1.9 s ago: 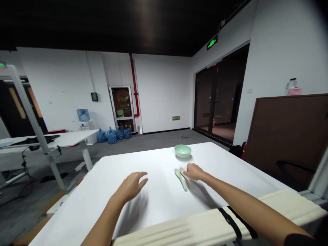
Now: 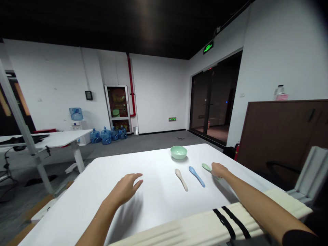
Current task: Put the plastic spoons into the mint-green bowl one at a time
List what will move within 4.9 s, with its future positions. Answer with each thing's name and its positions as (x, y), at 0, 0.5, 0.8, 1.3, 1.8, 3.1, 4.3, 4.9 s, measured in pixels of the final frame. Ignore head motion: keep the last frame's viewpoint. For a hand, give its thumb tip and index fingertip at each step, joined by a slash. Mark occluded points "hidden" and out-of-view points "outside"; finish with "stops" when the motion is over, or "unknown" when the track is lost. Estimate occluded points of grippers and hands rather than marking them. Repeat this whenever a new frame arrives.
beige plastic spoon: (181, 179) (181, 179) (181, 179) (181, 179) (181, 179) (179, 177) hidden (180, 154)
right hand: (216, 174)/(214, 171) (214, 175)/(214, 172) (214, 175)/(214, 172) (207, 166)/(212, 167) (191, 166)/(193, 157) (182, 181)/(185, 181) (179, 152)/(183, 154) (188, 162)/(191, 156)

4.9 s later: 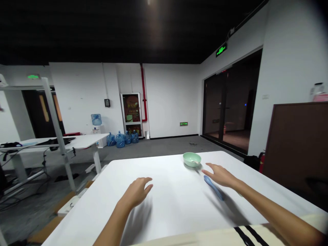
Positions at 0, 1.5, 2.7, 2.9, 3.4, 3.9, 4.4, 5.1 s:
beige plastic spoon: (193, 162) (193, 162) (195, 155) (201, 161) (207, 180) (207, 185) stops
right hand: (203, 170)/(206, 164) (198, 159)/(201, 160) (196, 157)/(200, 163) (202, 166)/(207, 172) (208, 185)/(212, 189) (208, 190)/(210, 191) (208, 184)/(209, 184) (216, 184)/(214, 184)

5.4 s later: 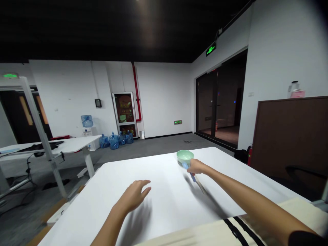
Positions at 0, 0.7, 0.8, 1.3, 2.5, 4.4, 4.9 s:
beige plastic spoon: (199, 184) (199, 184) (199, 184) (199, 184) (199, 184) (199, 182) (190, 153)
blue plastic spoon: (190, 172) (179, 186) stops
right hand: (193, 173)/(195, 175) (182, 188)/(183, 189) (182, 188)/(183, 189) (179, 188)/(184, 189) (200, 173)/(201, 168) (199, 187)/(203, 185) (193, 157)/(196, 159)

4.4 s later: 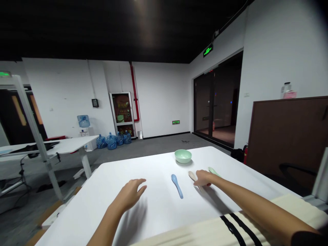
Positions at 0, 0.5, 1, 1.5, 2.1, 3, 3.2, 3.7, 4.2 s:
beige plastic spoon: (196, 180) (188, 153) (186, 156) (185, 158) (185, 158) (185, 158) (185, 158) (194, 149) (208, 169)
right hand: (196, 186)/(201, 183) (190, 156)/(193, 158) (185, 158)/(188, 155) (188, 154)/(192, 155) (198, 173)/(198, 165) (185, 156)/(188, 156) (184, 159)/(186, 156) (196, 153)/(200, 157) (212, 176)/(216, 179)

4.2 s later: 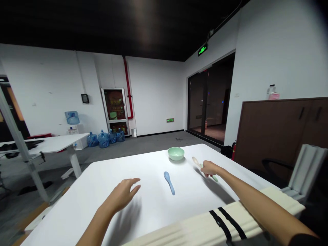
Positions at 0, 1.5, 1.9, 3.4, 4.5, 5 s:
pale green plastic spoon: (211, 175) (211, 175) hidden (188, 178) stops
beige plastic spoon: (200, 166) (211, 179) stops
right hand: (203, 172)/(207, 176) (206, 170)/(209, 169) unknown

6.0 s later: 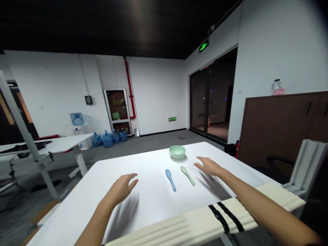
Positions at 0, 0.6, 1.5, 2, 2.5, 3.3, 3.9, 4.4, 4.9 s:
beige plastic spoon: (209, 176) (209, 176) (205, 171) (187, 149) (180, 153) (179, 155) (179, 155) (179, 155) (177, 149)
right hand: (195, 163)/(197, 157) (195, 164)/(197, 158) (207, 176)/(209, 173) (190, 152)/(193, 154) (181, 154)/(183, 154) (192, 163)/(195, 156) (190, 155)/(192, 153) (179, 152)/(182, 150) (178, 150)/(181, 150)

